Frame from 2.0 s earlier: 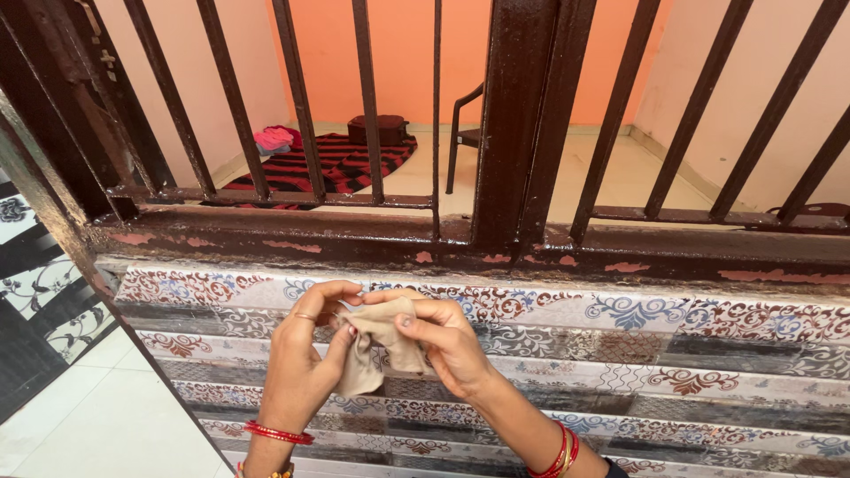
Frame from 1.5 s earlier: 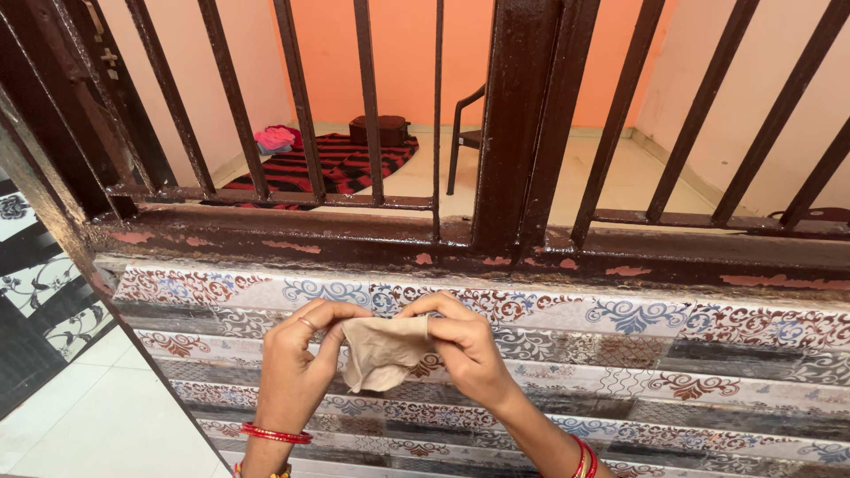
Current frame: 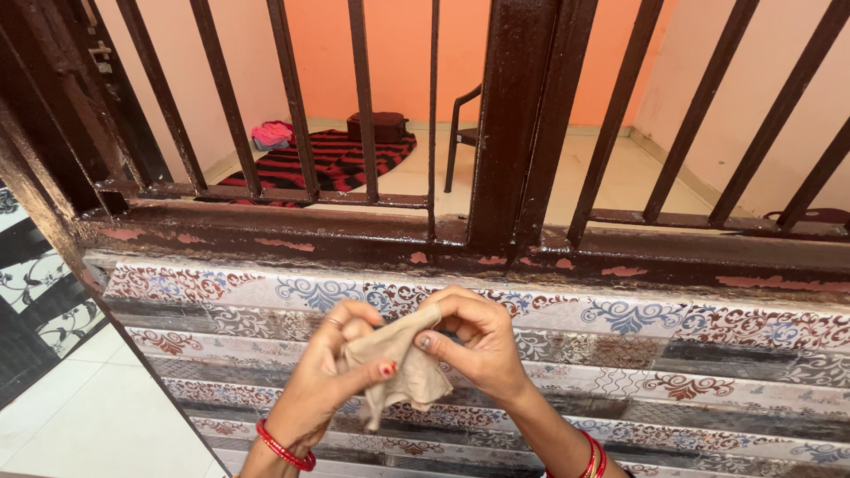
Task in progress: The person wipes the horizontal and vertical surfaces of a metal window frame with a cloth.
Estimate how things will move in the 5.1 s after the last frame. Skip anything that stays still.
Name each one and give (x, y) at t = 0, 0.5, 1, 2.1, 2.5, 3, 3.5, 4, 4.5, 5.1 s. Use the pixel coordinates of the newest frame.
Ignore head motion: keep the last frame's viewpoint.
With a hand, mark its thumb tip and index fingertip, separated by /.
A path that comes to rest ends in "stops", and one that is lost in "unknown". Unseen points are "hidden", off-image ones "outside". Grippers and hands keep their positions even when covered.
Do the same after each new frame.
beige cloth: (398, 365) (321, 309) (194, 211) outside (239, 128) (210, 43) (222, 88) (235, 131) (220, 69) outside
left hand: (393, 362)/(383, 325) (282, 308)/(305, 287) (180, 241)/(170, 202) (237, 50)/outside (265, 169)/(271, 136) (231, 60)/(242, 37) outside (248, 165)/(204, 88) (249, 94)/(218, 21) outside
right hand: (422, 341)/(419, 326) (409, 240)/(436, 189) (395, 208)/(448, 159) (407, 215)/(449, 160) (410, 217)/(448, 162) (415, 217)/(451, 163) (415, 217)/(452, 164) (413, 219)/(453, 166) (416, 221)/(452, 165) (419, 222)/(450, 165)

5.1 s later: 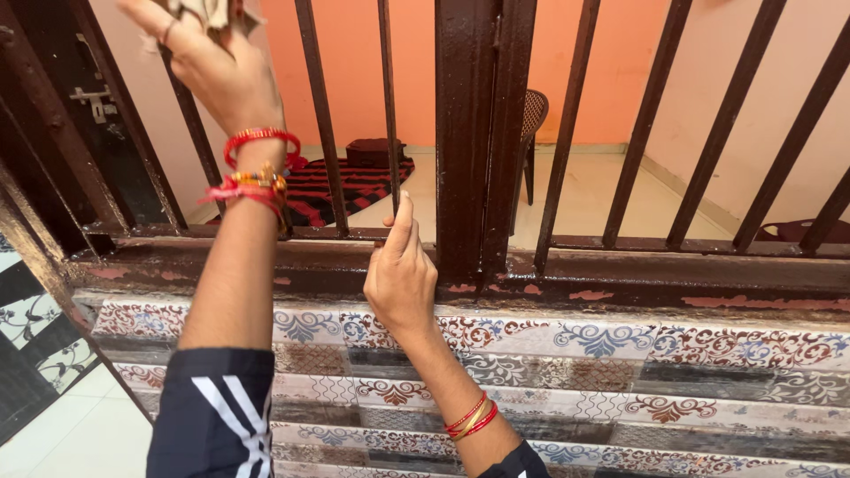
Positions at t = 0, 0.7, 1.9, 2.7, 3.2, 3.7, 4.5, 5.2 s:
beige cloth: (206, 16) (268, 218) (304, 275) (264, 300) (211, 288) (153, 217) (202, 35) (235, 203)
left hand: (223, 11)/outside (281, 238)/(293, 213) (276, 259)/(277, 258) (243, 262)/(239, 255) (184, 257)/(182, 244) (120, 201)/(100, 170) (177, 39)/(194, 40) (244, 231)/(258, 209)

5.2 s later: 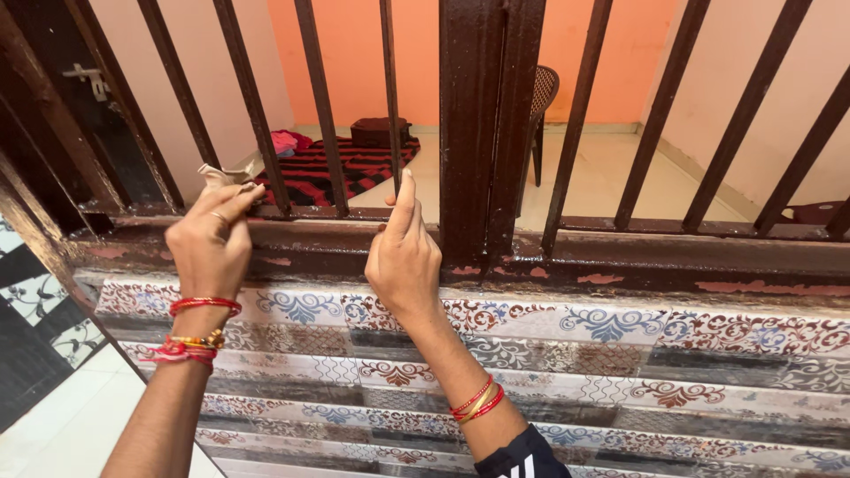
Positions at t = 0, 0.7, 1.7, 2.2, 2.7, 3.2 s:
beige cloth: (231, 177) (217, 263) (299, 245) (174, 236) (211, 237) (343, 247)
left hand: (240, 206)/(255, 183) (202, 264)/(180, 246) (335, 266)/(354, 238) (159, 240)/(187, 223) (215, 229)/(204, 223) (338, 249)/(334, 241)

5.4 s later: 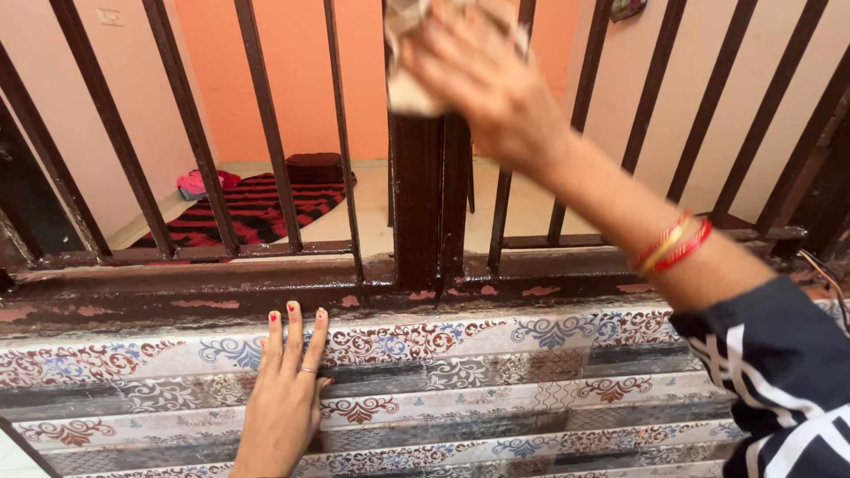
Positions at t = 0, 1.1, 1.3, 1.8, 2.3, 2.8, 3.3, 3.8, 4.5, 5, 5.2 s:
beige cloth: (432, 60) (373, 65) (393, 153) (382, 135) (373, 168) (365, 193) hidden hidden (295, 237) (316, 227) (308, 233)
right hand: (453, 71)/(412, 50) (396, 42)/(369, 37) (398, 193)/(386, 185) (365, 187)/(348, 172) unknown

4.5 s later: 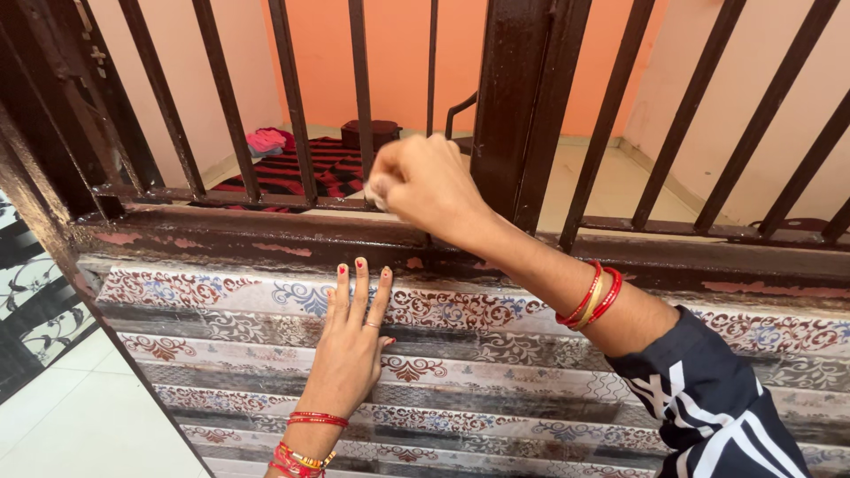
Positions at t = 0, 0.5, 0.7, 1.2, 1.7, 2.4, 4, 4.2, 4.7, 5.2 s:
beige cloth: (379, 198) (398, 190) (389, 195) hidden hidden (341, 196) hidden (312, 95) (312, 162) (318, 173)
left hand: (391, 337)/(386, 270) (391, 338)/(385, 270) (390, 338)/(384, 270) (394, 336)/(386, 270) (393, 336)/(386, 269) (393, 340)/(386, 272) (342, 327)/(300, 275) (344, 331)/(302, 273) (328, 329)/(300, 273) (337, 324)/(301, 271)
right hand: (385, 178)/(381, 187) (402, 225)/(392, 211) (399, 227)/(397, 216) unknown

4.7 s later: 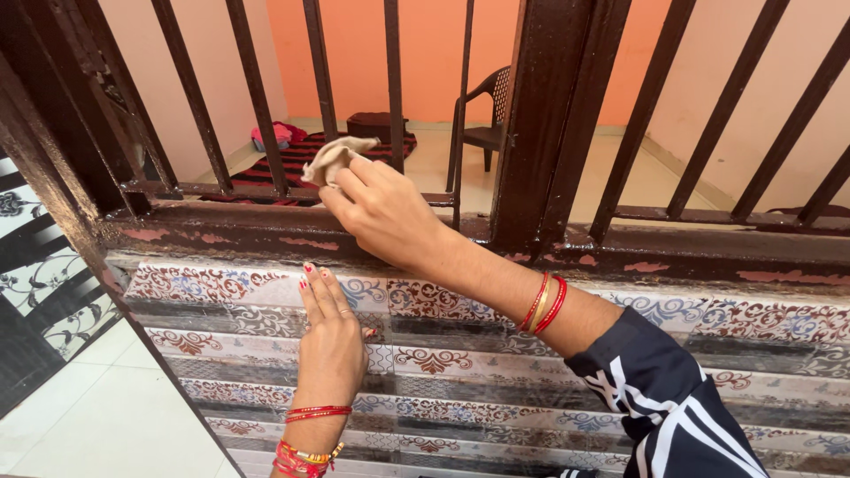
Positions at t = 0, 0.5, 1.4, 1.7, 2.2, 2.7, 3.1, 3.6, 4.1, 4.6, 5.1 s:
beige cloth: (335, 158) (341, 169) (351, 189) (344, 179) (363, 202) (410, 196) (413, 182) (401, 203) (361, 175) (323, 149) outside
right hand: (340, 207)/(336, 194) (368, 199)/(373, 193) (370, 208)/(371, 204) (364, 189)/(372, 179) (369, 209)/(384, 195) (435, 192)/(427, 184) (434, 212)/(427, 202) (410, 225)/(406, 214) unknown

